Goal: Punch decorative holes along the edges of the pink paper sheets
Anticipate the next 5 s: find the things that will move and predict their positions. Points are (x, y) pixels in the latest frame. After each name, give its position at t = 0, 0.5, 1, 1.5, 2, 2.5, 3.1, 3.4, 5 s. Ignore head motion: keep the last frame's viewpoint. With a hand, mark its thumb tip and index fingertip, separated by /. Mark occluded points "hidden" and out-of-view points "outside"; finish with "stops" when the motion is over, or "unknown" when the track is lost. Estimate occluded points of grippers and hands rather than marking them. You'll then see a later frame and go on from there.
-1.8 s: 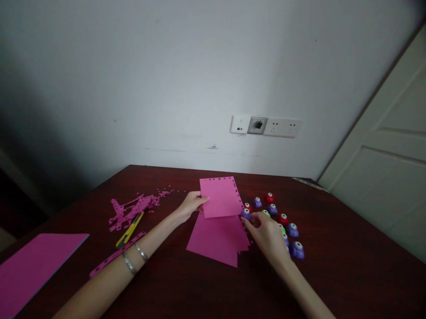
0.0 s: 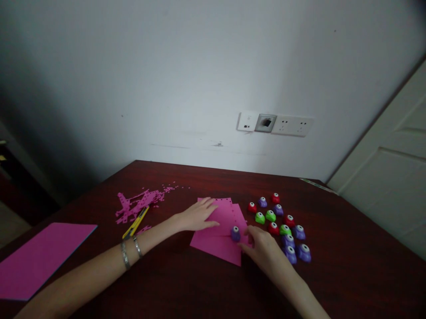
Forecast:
left hand: (219, 224)/(220, 207) (225, 237)/(229, 212) unknown
right hand: (242, 242)/(244, 241) (238, 269)/(229, 258) (244, 265)/(234, 256) (240, 243)/(236, 234) (241, 243)/(237, 238) (242, 239)/(241, 233) (237, 225)/(252, 239) (234, 227)/(251, 244) (235, 230)/(252, 242)

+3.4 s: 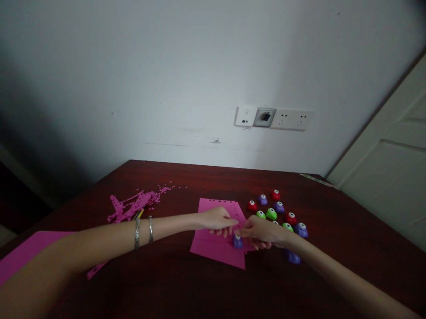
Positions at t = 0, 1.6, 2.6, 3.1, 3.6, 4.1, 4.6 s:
purple craft punch: (238, 241) (237, 239) (236, 244) (264, 255) (280, 267) stops
left hand: (241, 223)/(230, 236) (239, 231)/(225, 228) (230, 232)/(229, 221) (230, 231)/(229, 221) (232, 231)/(230, 222) (205, 205)/(200, 196) (205, 210)/(201, 200)
right hand: (234, 230)/(253, 247) (236, 232)/(254, 246) (236, 246)/(242, 253) (260, 257)/(269, 273) (277, 267)/(286, 279) (271, 231)/(281, 245) (251, 204)/(259, 216)

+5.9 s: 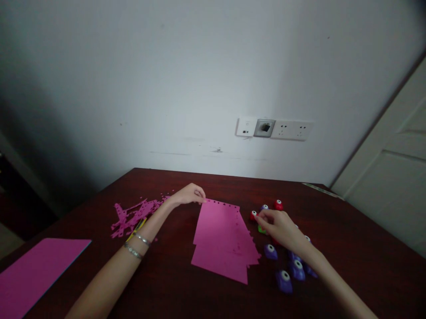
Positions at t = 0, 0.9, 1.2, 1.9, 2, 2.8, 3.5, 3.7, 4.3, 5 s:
pink paper sheet with punched edges: (219, 224) (232, 222) (229, 218) (224, 218) (224, 218) (232, 217) (227, 217) (227, 217) (237, 234) (237, 235)
left hand: (207, 202)/(205, 202) (221, 197)/(220, 196) (217, 193)/(218, 193) (220, 197)/(221, 195) (219, 196)/(221, 194) (219, 195)/(221, 195) (222, 198)/(226, 196) (223, 196)/(226, 197) (222, 192)/(224, 199) (224, 205)/(224, 205)
right hand: (256, 216)/(261, 227) (230, 197)/(228, 200) (230, 197)/(228, 200) (228, 196)/(227, 198) (228, 196)/(226, 198) (233, 195)/(230, 196) (234, 199)/(230, 200) (232, 201)/(229, 203) (232, 201)/(227, 206) (226, 206)/(228, 210)

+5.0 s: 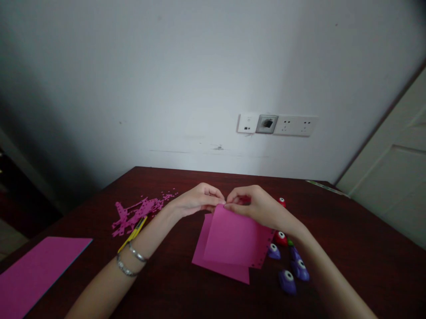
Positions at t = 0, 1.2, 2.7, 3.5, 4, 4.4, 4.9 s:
pink paper sheet with punched edges: (238, 237) (221, 216) (228, 230) (231, 226) (232, 212) (238, 213) (238, 217)
left hand: (224, 204)/(225, 204) (225, 190)/(225, 191) (233, 199)/(233, 200) (234, 197)/(233, 198) (194, 200)/(194, 201) (183, 213)/(177, 211) (193, 196)/(197, 193)
right hand: (227, 205)/(228, 210) (235, 184)/(238, 201) (235, 200)/(234, 206) (233, 196)/(233, 203) (245, 193)/(243, 200) (245, 194)/(243, 201) (248, 195)/(245, 202)

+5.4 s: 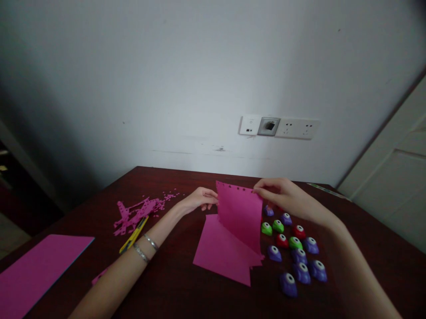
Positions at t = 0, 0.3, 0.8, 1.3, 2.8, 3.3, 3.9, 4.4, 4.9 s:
pink paper sheet with punched edges: (240, 215) (237, 212) (227, 239) (234, 231) (238, 230) (235, 226) (246, 220) (238, 218) (237, 234)
left hand: (219, 202)/(220, 200) (215, 195)/(215, 197) (227, 215)/(228, 215) (230, 201)/(233, 205) (231, 208)/(234, 212) (225, 199)/(225, 204) (186, 213)/(180, 213) (217, 202)/(223, 199) (229, 207)/(227, 213)
right hand: (256, 191)/(253, 198) (262, 192)/(258, 197) (237, 211)/(228, 204) (241, 210)/(236, 213) (241, 207)/(235, 213) (245, 207)/(238, 209) (254, 204)/(250, 210) (252, 201)/(248, 207) (244, 202)/(238, 207)

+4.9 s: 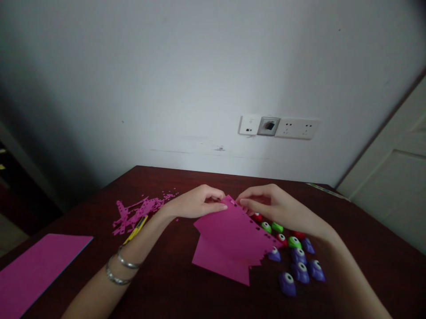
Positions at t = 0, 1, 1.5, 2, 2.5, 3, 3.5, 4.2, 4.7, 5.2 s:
pink paper sheet with punched edges: (234, 234) (236, 231) (237, 235) (236, 235) (235, 221) (245, 209) (242, 208) (236, 200) (231, 198) (226, 206)
left hand: (227, 207)/(225, 213) (231, 196)/(227, 199) (237, 204)/(237, 207) (233, 205)/(234, 209) (224, 196)/(226, 200) (181, 205)/(176, 207) (180, 201)/(173, 202) (220, 198)/(224, 207) (214, 191)/(215, 188) (212, 191)/(211, 190)
right hand: (241, 202)/(235, 208) (241, 203)/(237, 209) (239, 204)/(234, 208) (240, 204)/(234, 208) (246, 198)/(241, 201) (254, 190)/(251, 195) (255, 189)/(251, 194) (256, 185)/(249, 185) (262, 190)/(253, 185) (251, 192)/(246, 191)

